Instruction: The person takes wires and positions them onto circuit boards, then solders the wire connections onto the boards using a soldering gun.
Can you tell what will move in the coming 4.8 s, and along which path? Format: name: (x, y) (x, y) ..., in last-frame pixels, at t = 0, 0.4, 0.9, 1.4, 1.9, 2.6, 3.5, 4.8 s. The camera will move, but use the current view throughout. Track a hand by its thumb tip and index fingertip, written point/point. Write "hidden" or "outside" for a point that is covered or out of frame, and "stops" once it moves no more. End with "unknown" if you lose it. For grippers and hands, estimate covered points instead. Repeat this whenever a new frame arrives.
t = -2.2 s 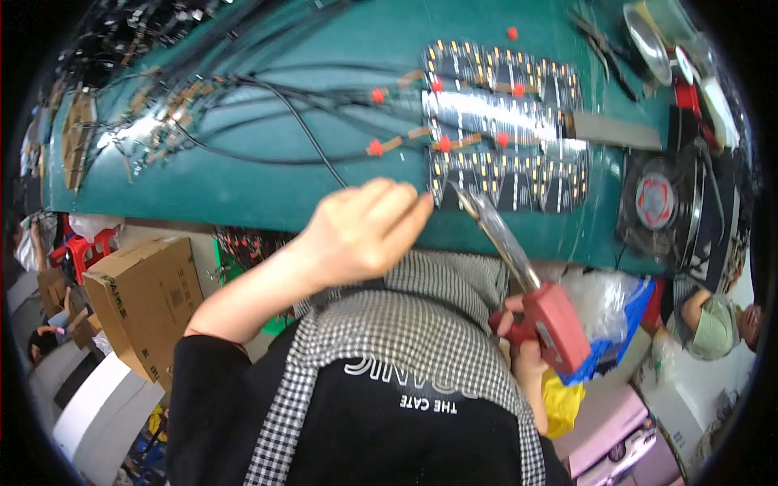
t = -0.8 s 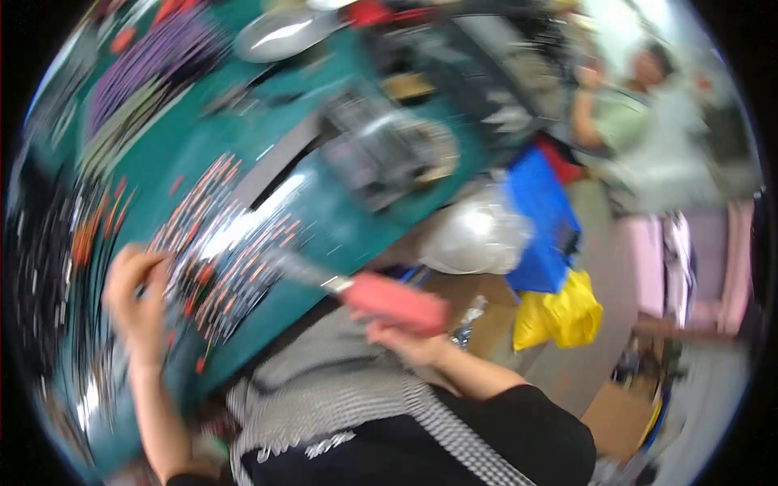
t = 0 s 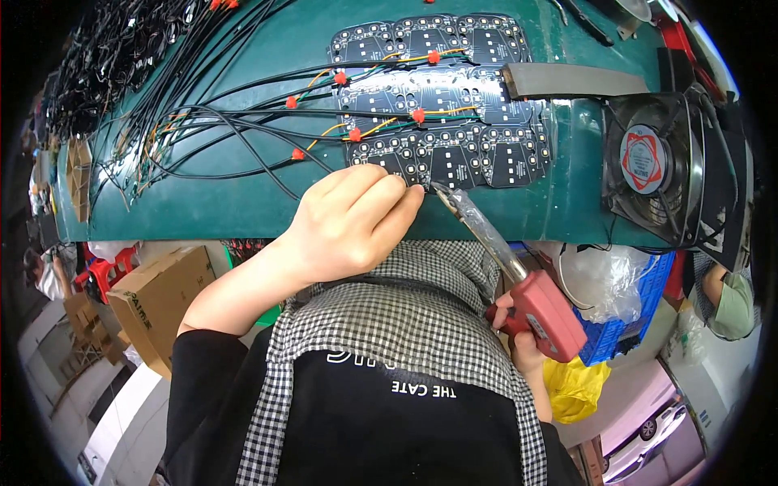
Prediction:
red soldering gun: (528, 286) (525, 285) (537, 287) (530, 282) (524, 283) (556, 273) (575, 287) (562, 290)
black wire with red plug: (304, 149) (307, 153) (307, 153) (306, 151) (307, 150) (289, 160) stops
black wire with red plug: hidden hidden hidden hidden hidden (192, 71) (317, 153) (321, 162)
left hand: (388, 215)/(416, 187) (392, 215)/(415, 191) (393, 211)/(416, 191) (394, 197)/(414, 182) (392, 197)/(412, 180) outside (434, 184)/(466, 163) (441, 199)/(471, 174)
right hand: (512, 339)/(519, 274) (500, 339)/(517, 281) (520, 343)/(520, 278) (513, 338)/(521, 271) (495, 332)/(518, 278) (542, 331)/(541, 271) (556, 346)/(550, 283) (545, 341)/(540, 287)

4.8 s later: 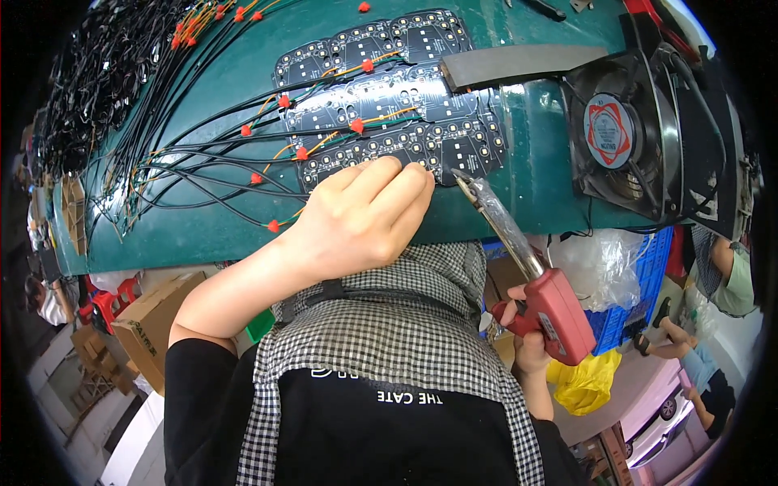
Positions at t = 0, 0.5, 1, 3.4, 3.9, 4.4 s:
red soldering gun: (543, 284) (534, 282) (539, 285) (624, 170) (620, 177) (605, 158)
bunch of black wires with red plugs: (216, 148) (216, 148) (216, 148) hidden hidden (152, 396)
right hand: (527, 339)/(521, 283) (511, 334)/(524, 274) (514, 340)/(522, 278) (633, 234)/(613, 144) (631, 246)/(610, 159) (625, 214)/(546, 112)

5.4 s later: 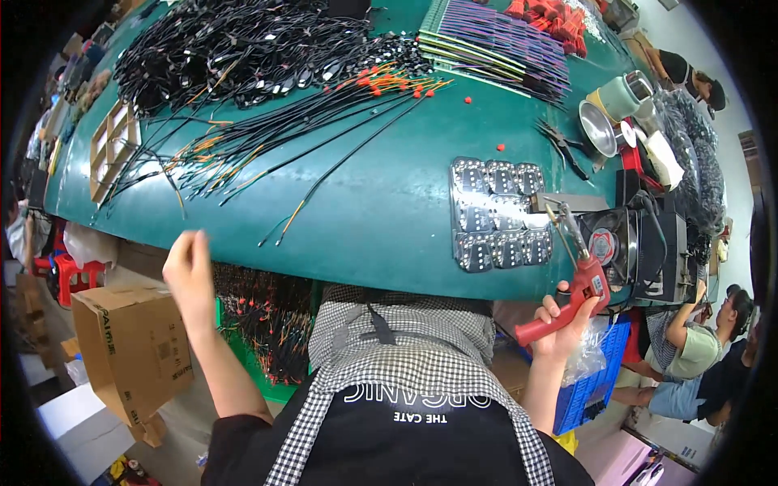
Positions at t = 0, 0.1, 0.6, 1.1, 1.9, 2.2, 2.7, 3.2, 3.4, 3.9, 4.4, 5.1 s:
red soldering gun: (588, 270) (585, 264) (592, 285) (575, 259) (537, 262) (535, 261) (539, 255) (534, 254) (534, 263) (543, 249) (557, 255) (569, 246)
black wire with red plug: (346, 156) (346, 156) (340, 172) (357, 179) (364, 202) (363, 203) (360, 206) (357, 215) (356, 216) stops
black wire with red plug: (316, 147) (316, 147) (316, 147) (316, 147) (316, 147) (316, 147) (316, 147) (316, 147) (316, 147) (316, 147) (330, 148) (376, 212)
left hand: (212, 239)/(212, 244) (294, 183)/(288, 177) (331, 180)/(332, 165) (421, 172)/(432, 160) (430, 209)/(448, 191) (430, 209)/(448, 192) (429, 208)/(447, 191) (434, 216)/(451, 197) (436, 214)/(452, 197) (437, 212)/(449, 196) (407, 126)/(408, 108) (475, 191)/(485, 183)
right hand: (598, 302)/(577, 273) (595, 297)/(573, 270) (602, 314)/(576, 285) (574, 295)/(561, 267) (524, 299)/(527, 268) (525, 295)/(528, 266) (534, 286)/(531, 261) (539, 282)/(525, 270) (528, 299)/(529, 270) (547, 283)/(533, 264) (558, 286)/(547, 265) (573, 277)/(559, 258)

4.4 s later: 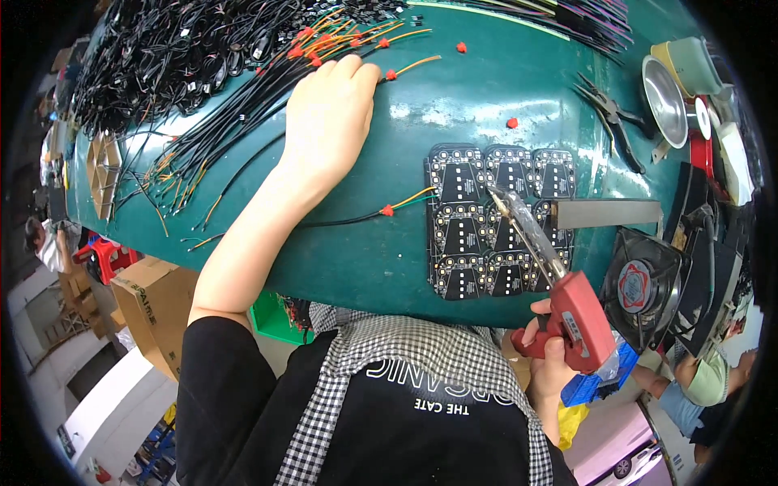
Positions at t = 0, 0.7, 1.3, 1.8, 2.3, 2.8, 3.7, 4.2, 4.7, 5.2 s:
red soldering gun: (569, 288) (587, 281) (570, 279) (568, 284) (563, 289) (562, 288) (566, 277) (568, 275) (585, 278) (601, 278)
black wire with red plug: (286, 134) (343, 218) (351, 209) stops
black wire with red plug: hidden hidden hidden hidden hidden hidden hidden hidden (274, 109) (370, 191)
left hand: (372, 92)/(370, 69) (465, 189)/(479, 179) (454, 205)/(475, 189) (455, 214)/(480, 196) (455, 214)/(480, 196) (453, 216)/(479, 196) (456, 205)/(476, 186) (452, 207)/(476, 187) (417, 42)/(416, 25) (498, 199)/(525, 180)
right hand: (550, 341)/(556, 291) (571, 337)/(573, 285) (559, 335)/(559, 284) (559, 338)/(554, 294) (536, 344)/(564, 285) (535, 342)/(563, 287) (557, 331)/(555, 286) (550, 334)/(562, 278) (573, 334)/(572, 285) (586, 334)/(586, 286)

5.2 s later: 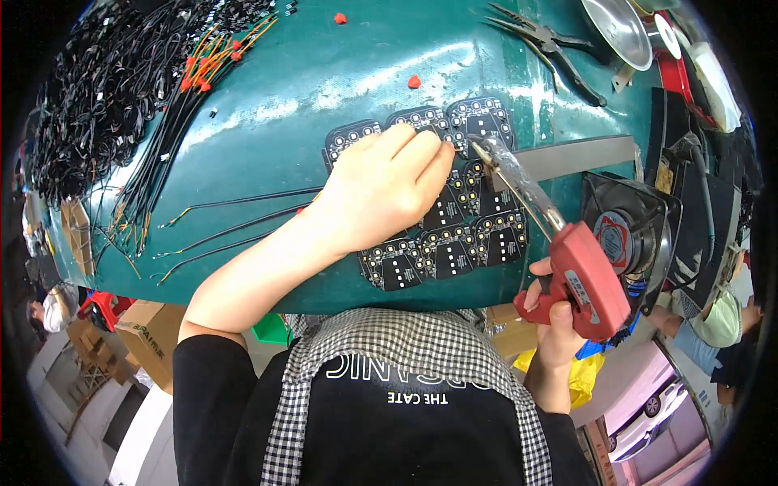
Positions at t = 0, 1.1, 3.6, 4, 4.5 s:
red soldering gun: (569, 239) (548, 262) (561, 295) (527, 318) (490, 307)
black wire with red plug: (298, 192) (305, 186) (300, 171) stops
black wire with red plug: hidden hidden (167, 162) (230, 259) (249, 264)
left hand: (422, 172)/(448, 143) (431, 180)/(452, 156) (269, 23)/(271, 14) (346, 244)/(365, 227) (343, 250)/(358, 237)
right hand: (555, 310)/(554, 250) (512, 320)/(548, 264) (536, 352)/(550, 298) (507, 372)/(524, 309) (463, 359)/(490, 291)

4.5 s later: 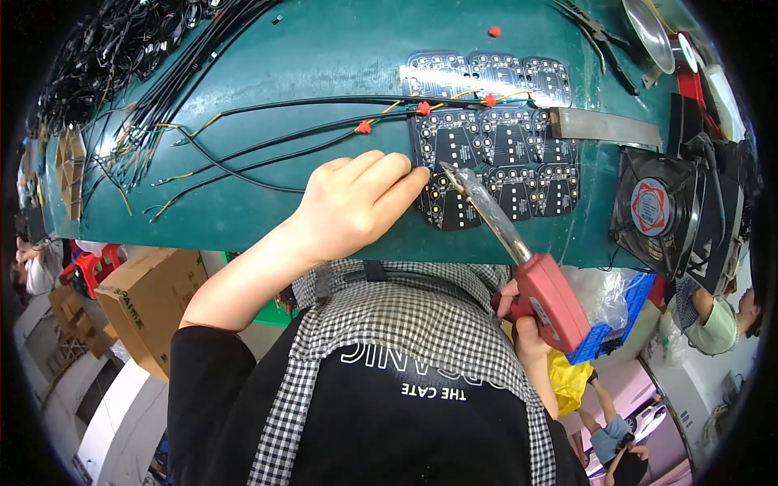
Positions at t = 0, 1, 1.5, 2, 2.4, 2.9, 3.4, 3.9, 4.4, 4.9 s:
red soldering gun: (535, 270) (538, 269) (529, 262) (554, 267) (560, 266) (573, 262) (559, 265) (547, 267) (564, 264) (554, 259)
black wire with red plug: (277, 188) (279, 188) (280, 188) (265, 186) (300, 185) stops
black wire with red plug: hidden hidden hidden hidden (204, 68) (314, 109) (335, 132) stops
left hand: (388, 189)/(415, 171) (397, 185)/(419, 168) (400, 183)/(415, 161) (393, 172)/(409, 153) outside (424, 131)/(449, 113) (441, 182)/(473, 160) (444, 184)/(474, 162) (446, 173)/(473, 156) (446, 167)/(467, 151)
right hand: (508, 324)/(530, 257) (518, 325)/(532, 253) (504, 318)/(524, 253) (534, 318)/(532, 260) (545, 316)/(545, 258) (554, 320)/(553, 259) (543, 317)/(547, 255) (519, 314)/(543, 258) (550, 318)/(548, 256) (533, 312)/(544, 251)

